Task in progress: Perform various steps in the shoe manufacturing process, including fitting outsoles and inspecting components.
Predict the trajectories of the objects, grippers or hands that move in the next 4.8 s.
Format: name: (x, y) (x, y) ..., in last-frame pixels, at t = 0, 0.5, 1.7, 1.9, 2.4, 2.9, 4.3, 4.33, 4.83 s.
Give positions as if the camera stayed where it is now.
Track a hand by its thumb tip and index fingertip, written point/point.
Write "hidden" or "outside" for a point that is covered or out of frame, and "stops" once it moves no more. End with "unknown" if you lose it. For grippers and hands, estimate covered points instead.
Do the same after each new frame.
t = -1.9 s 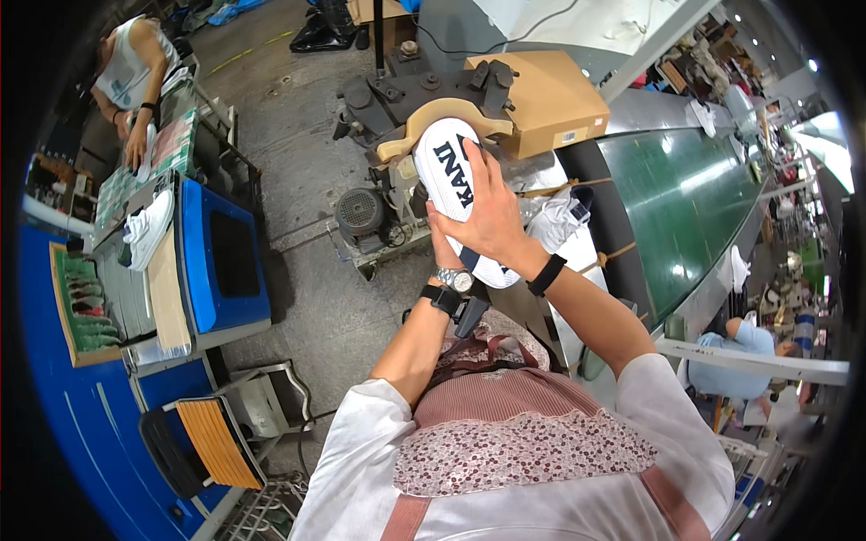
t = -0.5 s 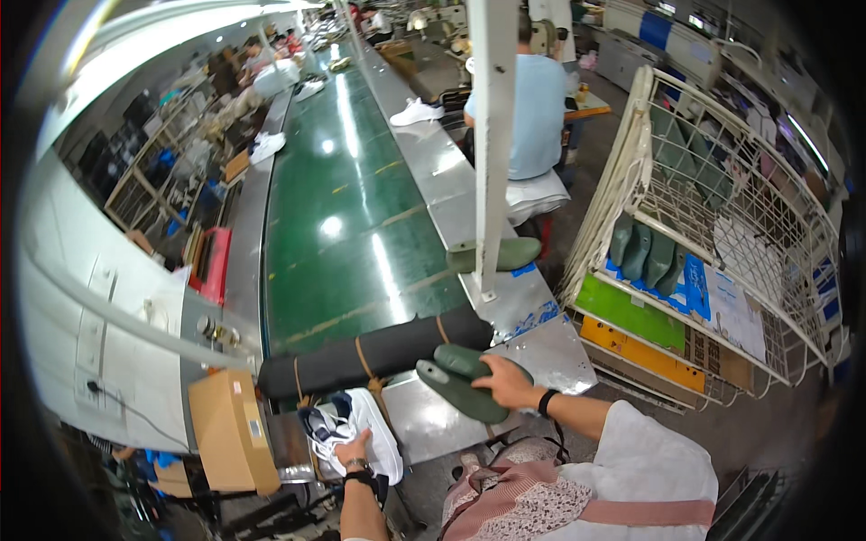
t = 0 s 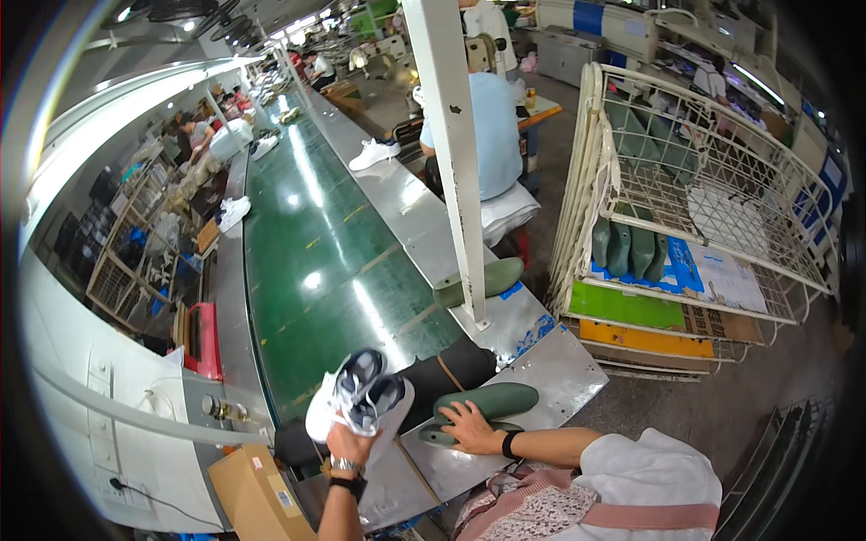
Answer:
white sneaker with navy heel: (383, 410) (374, 335) stops
white sneaker with navy heel: (341, 392) (365, 298) stops
green plastic shoe last: (490, 400) (482, 394) (666, 340) (662, 283) (646, 266) hidden hidden hidden hidden
green plastic shoe last: (457, 436) (508, 426) (713, 339) (712, 283) (668, 278) hidden hidden hidden hidden
left hand: (380, 433)/(346, 408) (473, 406)/(457, 400) (695, 360)/(676, 327) (688, 301)/(673, 266) (667, 335)/(659, 305) outside unknown
right hand: (453, 442)/(445, 425) (512, 440)/(518, 416) (717, 369)/(707, 344) (716, 298)/(710, 278) (670, 254)/(669, 248) (576, 455)/(562, 442) unknown

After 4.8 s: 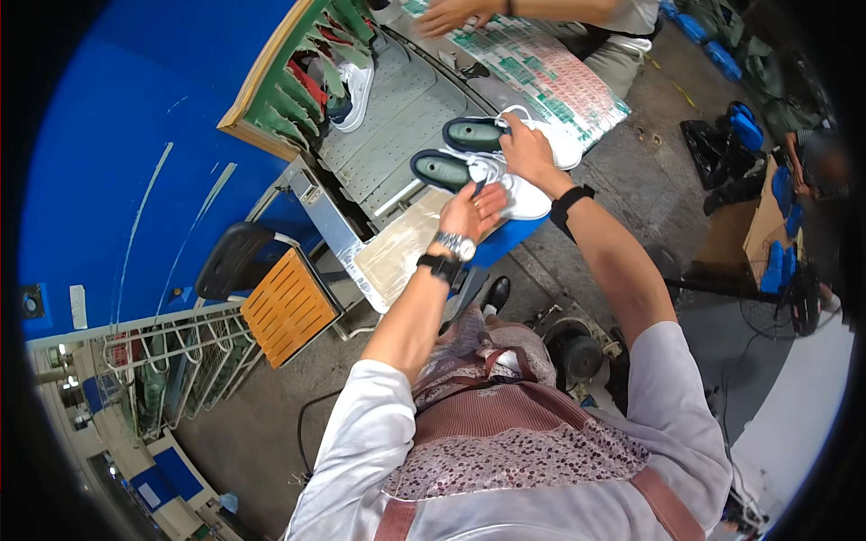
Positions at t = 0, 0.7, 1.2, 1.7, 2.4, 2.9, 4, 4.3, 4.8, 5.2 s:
white sneaker with navy heel: (490, 187) (396, 359) (520, 500) outside (597, 525) (614, 512) (606, 516) (570, 534) (524, 500) (616, 508)
white sneaker with navy heel: (525, 141) (539, 443) (565, 524) (572, 535) stops
green plastic shoe last: (444, 170) (412, 301) (514, 424) (581, 530) (626, 490) hidden hidden (624, 496) (595, 510) outside
green plastic shoe last: (474, 134) (575, 421) (591, 524) (594, 532) stops
left hand: (474, 179)/(497, 186) (416, 339)/(424, 350) (498, 449)/(493, 448) outside (611, 494)/(613, 480) (614, 471)/(622, 474) (603, 497)/(611, 499) (554, 503)/(559, 495) (503, 472)/(507, 457) (598, 492)/(615, 476)
right hand: (509, 139)/(512, 127) (563, 459)/(577, 440) outside/(584, 534) (581, 537)/(589, 519) (608, 525)/(632, 513) (616, 500)/(652, 496) (607, 511)/(633, 517) (578, 537)/(596, 527) (593, 527)/(608, 494) outside

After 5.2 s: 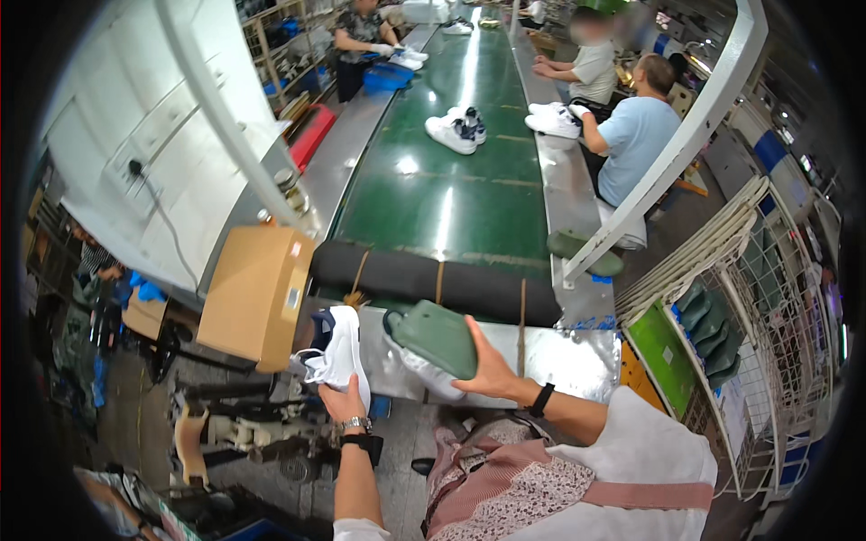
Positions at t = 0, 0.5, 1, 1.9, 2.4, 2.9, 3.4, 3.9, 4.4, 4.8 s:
white sneaker with navy heel: (341, 354) (365, 328) (365, 328) (365, 328) (365, 328) (365, 328) (365, 328) (365, 328) (365, 328) (423, 264)
white sneaker with navy heel: (419, 362) (431, 354) (387, 389) (269, 457) (279, 460) (305, 481) (383, 533) (390, 400) (392, 343) (439, 301)
green plastic shoe last: (436, 339) (507, 350) (516, 351) (516, 351) (516, 351) (516, 351) (516, 351) (516, 351) (516, 351) (499, 355)
green plastic shoe last: (403, 326) (406, 326) (332, 377) hidden hidden hidden (263, 488) (452, 337) (555, 331) (546, 326)
left hand: (358, 378)/(328, 379) (439, 347)/(402, 355) (386, 400)/(389, 383) (285, 448)/(288, 426) (302, 471)/(309, 443) (301, 494)/(311, 458) (365, 527)/(358, 509) (392, 412)/(371, 399) (397, 340)/(365, 331) (440, 315)/(417, 278)
right hand: (458, 382)/(473, 317) (513, 364)/(524, 337) (395, 371)/(386, 340) (263, 474)/(224, 422) (280, 479)/(234, 439) (306, 504)/(269, 461) (264, 492)/(260, 469) (468, 381)/(473, 310) (536, 355)/(535, 326) (488, 360)/(494, 341)

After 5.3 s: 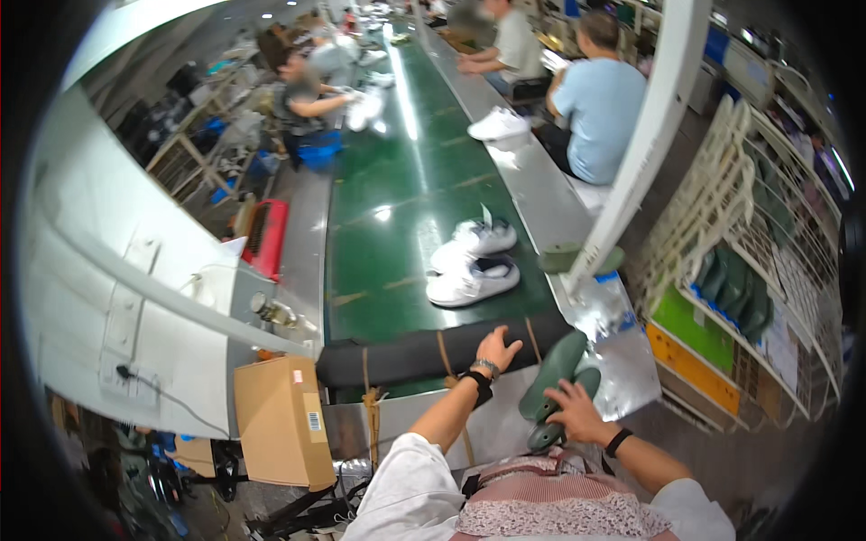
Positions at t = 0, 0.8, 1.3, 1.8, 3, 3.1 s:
green plastic shoe last: (566, 410) (689, 428) (764, 338) hidden hidden hidden
green plastic shoe last: (553, 373) (678, 388) (769, 314) hidden hidden hidden
left hand: (518, 342)/(502, 324) (670, 420)/(663, 379) (756, 353)/(766, 319) (674, 430)/(668, 418) unknown
right hand: (562, 423)/(552, 412) (687, 423)/(686, 395) (769, 332)/(763, 326) (768, 313)/(779, 302) (567, 523)/(557, 515) (569, 520)/(559, 512)

